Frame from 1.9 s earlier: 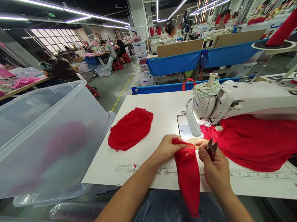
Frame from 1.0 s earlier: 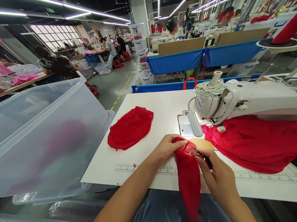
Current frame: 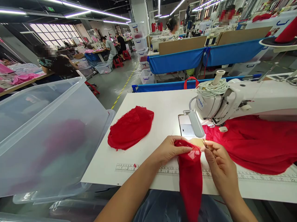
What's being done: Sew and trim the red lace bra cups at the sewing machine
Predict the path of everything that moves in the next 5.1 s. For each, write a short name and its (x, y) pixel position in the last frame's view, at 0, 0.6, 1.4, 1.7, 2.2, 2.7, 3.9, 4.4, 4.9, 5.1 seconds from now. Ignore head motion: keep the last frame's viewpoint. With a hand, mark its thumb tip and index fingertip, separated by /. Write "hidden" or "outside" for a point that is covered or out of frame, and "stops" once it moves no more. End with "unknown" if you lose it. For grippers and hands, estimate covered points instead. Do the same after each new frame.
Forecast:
red lace bra cup piece: (190, 178) (189, 179) (189, 179) (189, 178) (192, 181) (191, 179) (190, 179) (193, 177) (196, 175) (196, 175)
small black thread snips: (209, 149) (210, 154) (212, 153) (215, 153) (216, 154) (218, 163) (207, 156) (209, 154) (213, 155) (212, 156)
left hand: (197, 150)/(192, 147) (194, 150)/(190, 150) (198, 152)/(190, 146) (200, 154)/(185, 146) (201, 154)/(195, 153) (199, 150)/(196, 152) (196, 151)/(198, 152) (194, 145)/(192, 147) (188, 136)/(184, 141) (198, 151)/(190, 145)
right hand: (202, 149)/(202, 144) (200, 149)/(200, 153) (198, 149)/(197, 144) (202, 146)/(200, 149) (204, 147)/(203, 150) (209, 160)/(207, 154) (200, 152)/(199, 152) (198, 153)/(197, 154) (204, 152)/(203, 155) (203, 152)/(201, 153)

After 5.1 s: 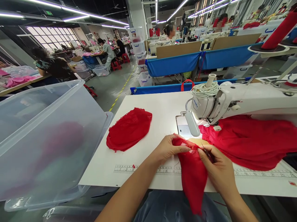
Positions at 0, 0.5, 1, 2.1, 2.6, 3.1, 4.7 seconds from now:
red lace bra cup piece: (193, 173) (191, 172) (191, 170) (191, 166) (191, 166) (189, 165) (183, 161)
small black thread snips: (207, 154) (206, 156) (204, 156) (206, 160) (211, 153) (207, 152) (244, 170)
left hand: (194, 149)/(187, 144) (182, 150)/(184, 150) (189, 150)/(184, 150) (194, 144)/(195, 150) (196, 146)/(201, 148) (192, 143)/(199, 143) (188, 143)/(185, 139)
right hand: (199, 150)/(198, 151) (195, 149)/(196, 150) (191, 150)/(192, 147) (197, 152)/(193, 149) (200, 143)/(199, 146) (202, 151)/(198, 143) (249, 178)/(243, 170)

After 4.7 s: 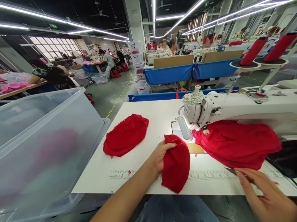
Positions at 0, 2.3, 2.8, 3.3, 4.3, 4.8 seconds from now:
red lace bra cup piece: (176, 163) (154, 198) (152, 206) outside outside (181, 211)
left hand: (180, 146)/(178, 142) (170, 172)/(165, 170) (162, 172)/(161, 167) outside (189, 200)/(181, 197) (184, 180)/(183, 178)

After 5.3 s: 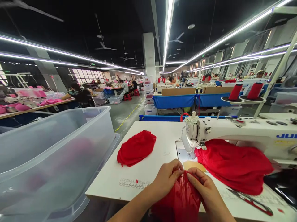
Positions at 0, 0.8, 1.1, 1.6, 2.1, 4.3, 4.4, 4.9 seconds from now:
red lace bra cup piece: (180, 199) (189, 188) (191, 188) (190, 193) (185, 194) (195, 171) stops
left hand: (182, 169)/(181, 172) (187, 158)/(184, 164) (191, 160)/(185, 166) (195, 173)/(188, 172) (183, 172)/(186, 176) (189, 156)/(188, 155) stops
right hand: (187, 173)/(186, 175) (197, 167)/(198, 170) (197, 168)/(200, 172) (194, 174)/(190, 176) (187, 175)/(190, 174) (196, 153)/(193, 156) (197, 152)/(193, 155) (200, 154)/(192, 153)

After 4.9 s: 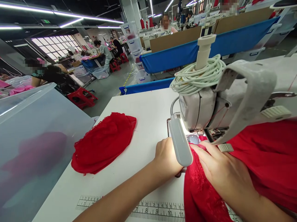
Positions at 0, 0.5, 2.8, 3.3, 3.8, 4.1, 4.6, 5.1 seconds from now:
red lace bra cup piece: (202, 190) (204, 195) (202, 191) (204, 190) (207, 192) (211, 193) stops
left hand: (185, 152)/(185, 154) (190, 156)/(188, 156) (182, 143)/(182, 147) (188, 158)/(189, 163) (189, 166)/(192, 158) (208, 183)/(195, 153) (211, 185)/(194, 151) (210, 185)/(195, 153)
right hand: (208, 152)/(193, 146) (209, 154)/(192, 146) (210, 152)/(193, 145) (209, 149)/(194, 144) (206, 147)/(194, 142) (206, 145)/(195, 144) (207, 147)/(194, 142) (208, 150)/(194, 144)

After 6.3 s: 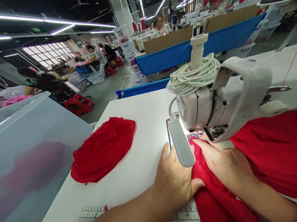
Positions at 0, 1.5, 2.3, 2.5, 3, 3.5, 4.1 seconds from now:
red lace bra cup piece: (216, 191) (220, 201) (220, 200) (219, 200) (220, 196) (221, 196) (217, 194)
left hand: (209, 181)/(197, 152) (216, 193)/(195, 147) (216, 196)/(197, 145) (217, 195)/(199, 146) (220, 198)/(200, 147) (219, 197)/(200, 146) (217, 195)/(200, 146)
right hand: (207, 146)/(197, 144) (204, 147)/(196, 144) (207, 145)/(196, 143) (206, 144)/(198, 145) (215, 137)/(217, 149) (212, 136)/(216, 149) (208, 143)/(199, 145)

